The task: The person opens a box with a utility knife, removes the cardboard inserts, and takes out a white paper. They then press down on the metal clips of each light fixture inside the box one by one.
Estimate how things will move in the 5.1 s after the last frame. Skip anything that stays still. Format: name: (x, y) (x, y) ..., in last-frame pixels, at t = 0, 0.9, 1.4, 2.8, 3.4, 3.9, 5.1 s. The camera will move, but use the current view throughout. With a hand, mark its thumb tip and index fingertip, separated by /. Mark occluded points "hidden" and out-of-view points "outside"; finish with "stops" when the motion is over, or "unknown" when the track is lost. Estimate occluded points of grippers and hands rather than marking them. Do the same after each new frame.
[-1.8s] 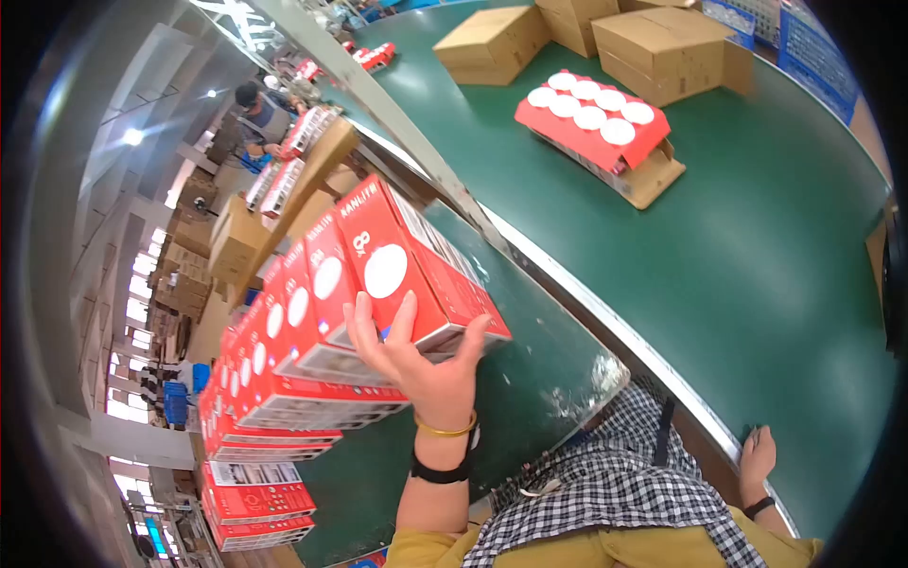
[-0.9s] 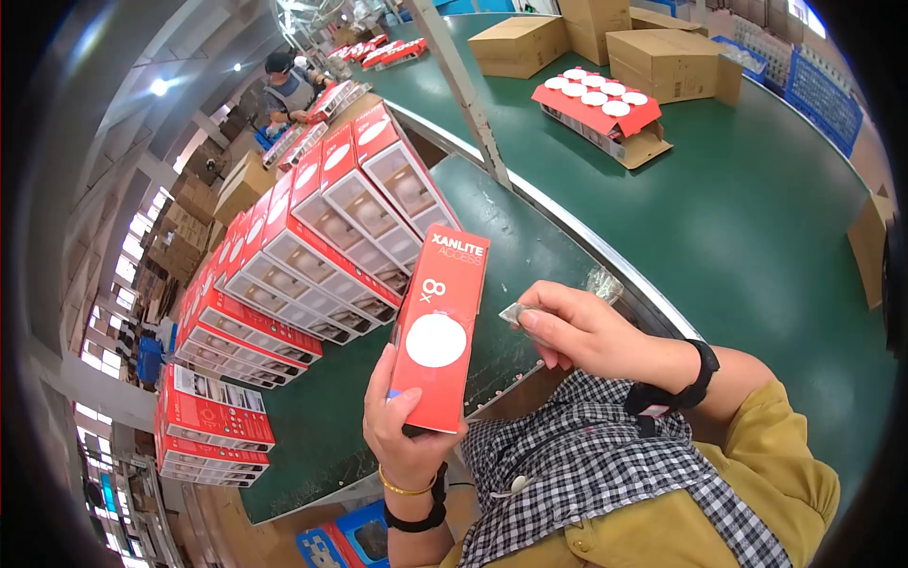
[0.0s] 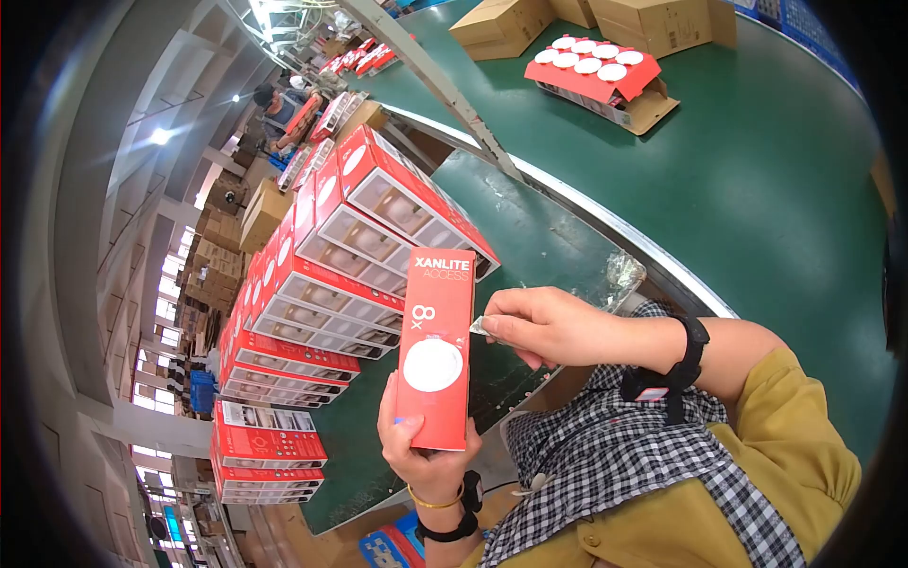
red Xanlite product box: (436, 346) (439, 349) (448, 343) (417, 341) (412, 340) (403, 335) (465, 292)
small metal utility blade: (481, 327) (473, 352) (485, 353) (500, 250) hidden hidden hidden
left hand: (466, 412)/(415, 414) (466, 416)/(400, 415) (472, 411)/(400, 407) (395, 349)/(380, 353) (390, 359)/(380, 366) (366, 373)/(338, 362) (378, 495)/(385, 498)
right hand: (486, 322)/(496, 337) (479, 358)/(476, 362) (498, 358)/(459, 340) (465, 314)/(432, 245) (463, 315)/(434, 247) (458, 304)/(434, 239) (513, 219)/(492, 169)

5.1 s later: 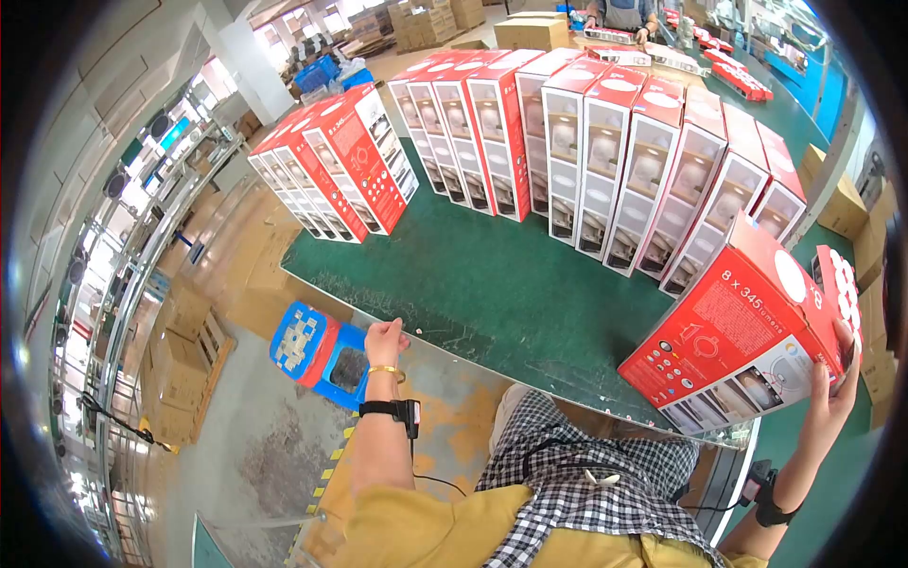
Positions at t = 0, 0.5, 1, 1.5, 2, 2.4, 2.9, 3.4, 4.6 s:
red Xanlite product box: (738, 334) (736, 333) (761, 333) (772, 330) (758, 320) (767, 328) (804, 362) (770, 398) (705, 394)
small metal utility blade: hidden hidden hidden (827, 368) (819, 313) (803, 289) (850, 320) hidden hidden
left hand: (397, 317)/(396, 325) (390, 322)/(402, 328) (399, 308)/(404, 305) (738, 340)/(779, 299) (724, 335)/(744, 305) (739, 332)/(740, 316) (794, 350)/(794, 330) (811, 413)/(813, 398) (671, 469)/(723, 440)
right hand: (820, 364)/(839, 328) (815, 369)/(836, 335) (784, 377)/(824, 336) (797, 379)/(821, 335) (805, 332)/(813, 297) (801, 319)/(813, 295) (855, 357)/(845, 324) (811, 453)/(800, 453) (741, 416)/(753, 402)

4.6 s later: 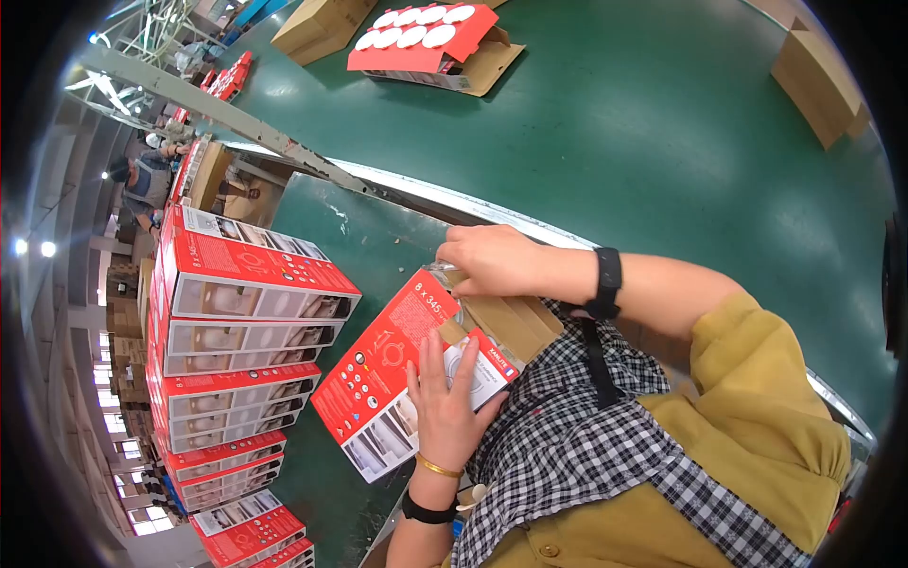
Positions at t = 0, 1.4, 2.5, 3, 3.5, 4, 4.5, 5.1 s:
red Xanlite product box: (404, 372) (399, 366) (397, 371) (396, 371) (393, 368) (393, 362) (385, 367) (385, 353)
small metal utility blade: hidden (550, 367) (603, 166) (609, 157) (615, 148) (634, 131) (658, 117) (656, 131)
cardboard tray of eight light fixtures: hidden hidden (501, 259) (499, 259) (509, 247) (528, 237) (559, 185) (562, 180)
white paper sheet: hidden hidden (489, 267) (486, 269) (499, 264) (511, 256) (533, 201) (537, 182)
left hand: (499, 400)/(473, 341) (450, 407)/(397, 376) (446, 425)/(396, 386) (444, 430)/(395, 388) (442, 427)/(394, 388) (436, 426)/(396, 380) (416, 426)/(379, 384) (524, 241)/(509, 186)
right hand: (459, 289)/(451, 261) (559, 371)/(529, 366) (595, 171)/(598, 191) (571, 185)/(566, 198) (601, 169)/(597, 173) (617, 153)/(611, 154) (646, 132)/(641, 134) (645, 145)/(642, 144)

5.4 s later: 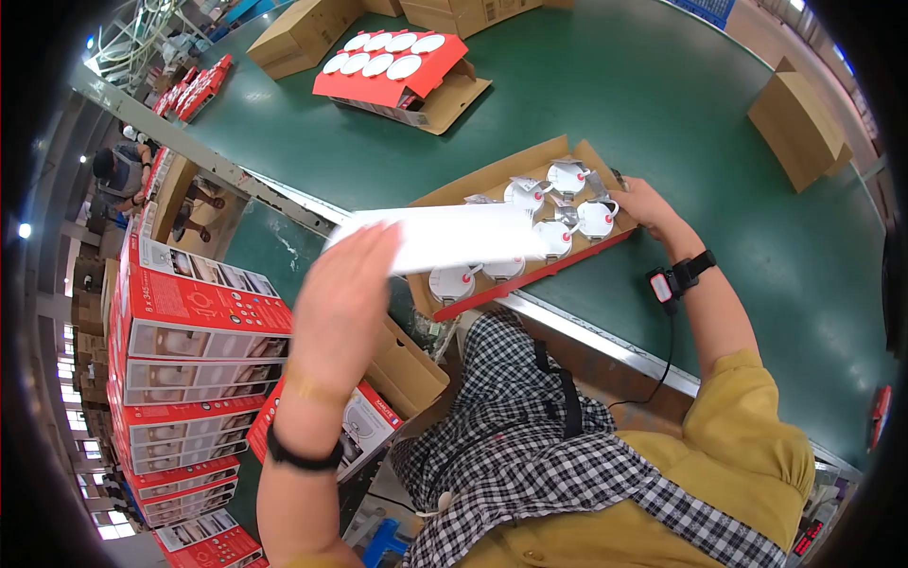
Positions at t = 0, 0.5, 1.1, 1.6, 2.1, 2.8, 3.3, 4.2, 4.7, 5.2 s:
small metal utility blade: (619, 179) (618, 180) (613, 183) (449, 265) (398, 394) (353, 516) (358, 508) (318, 490) hidden hidden
cardboard tray of eight light fixtures: (521, 227) (516, 227) (508, 228) (342, 363) (334, 407) (376, 387) stops
white paper sheet: (440, 237) (314, 427) (294, 431) hidden hidden hidden hidden hidden hidden hidden
left hand: (365, 288)/(393, 241) (307, 484)/(299, 455) (409, 273)/(393, 286) (251, 473)/(254, 468) (277, 500)/(274, 475) (306, 504)/(300, 498) (319, 499)/(313, 491) (276, 474)/(271, 465) (278, 462)/(277, 456) (285, 425)/(283, 420)
right hand: (606, 195)/(603, 192) (602, 194)/(597, 193) (601, 199)/(598, 195) (430, 298)/(429, 273) (369, 364)/(380, 327) (361, 502)/(328, 505) (366, 512)/(338, 498) (333, 489)/(292, 482) (324, 468)/(295, 461) (334, 428)/(305, 420)

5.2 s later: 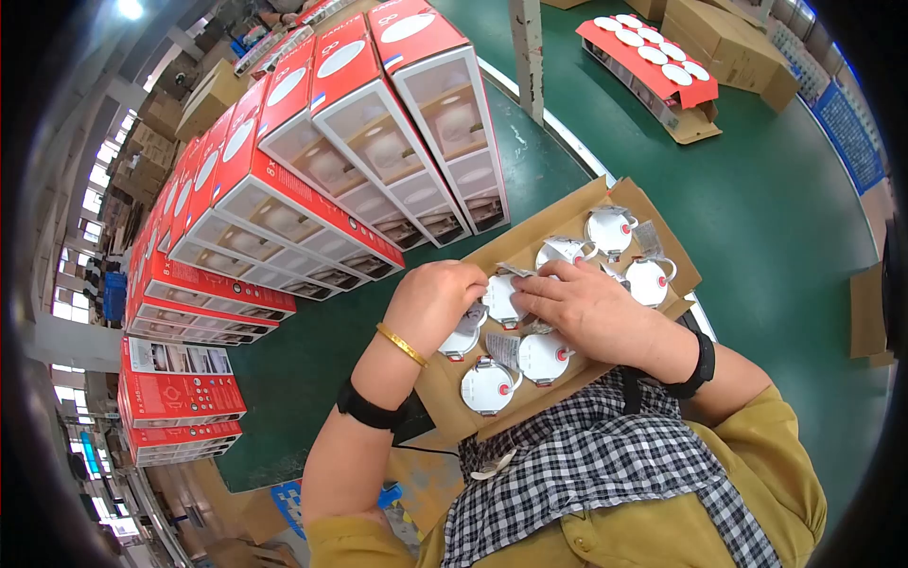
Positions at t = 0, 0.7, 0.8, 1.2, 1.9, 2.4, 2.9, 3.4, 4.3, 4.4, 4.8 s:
left hand: (480, 293)/(478, 287) (485, 295)/(481, 293) (485, 295)/(481, 294) (485, 297)/(482, 295) (485, 296)/(482, 294) (486, 296)/(484, 292) (486, 296)/(486, 290) (525, 362)/(525, 354) (546, 271)/(543, 260) (545, 262)/(543, 252) (544, 259)/(543, 252)

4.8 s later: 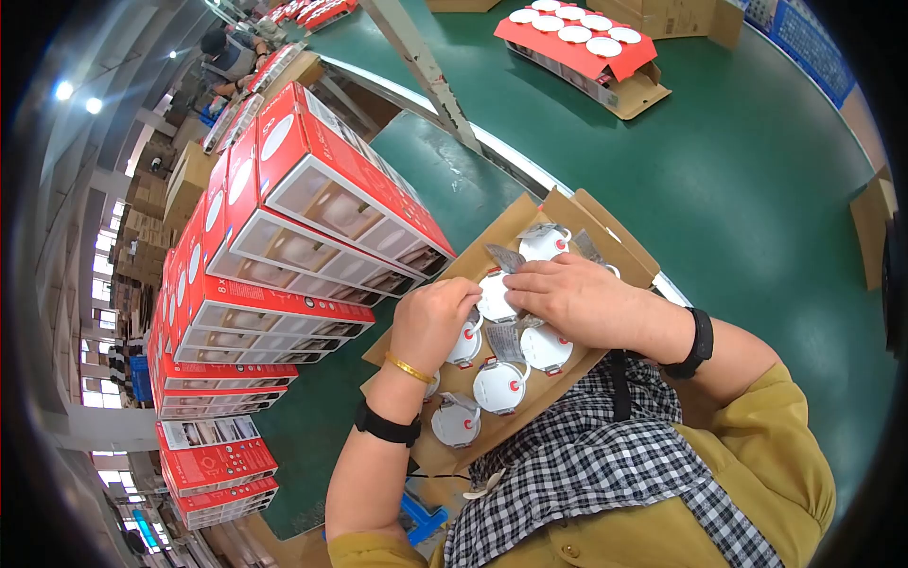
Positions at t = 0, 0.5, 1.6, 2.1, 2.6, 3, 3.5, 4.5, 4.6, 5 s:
small metal utility blade: hidden hidden (581, 393) (614, 382) (619, 358) (618, 360) (617, 360) hidden hidden hidden
left hand: (474, 299)/(473, 292) (484, 310)/(483, 301) (524, 349)/(525, 343) (532, 345)/(532, 339) (571, 298)/(569, 294) (576, 301)/(572, 297) (573, 302)/(572, 297) (525, 251)/(520, 248) stops
right hand: (540, 312)/(517, 297) (570, 332)/(539, 311) (587, 385)/(561, 365) (612, 375)/(593, 349) (628, 363)/(608, 329) (624, 357)/(609, 329) (625, 363)/(608, 329) (584, 294)/(565, 268) stops

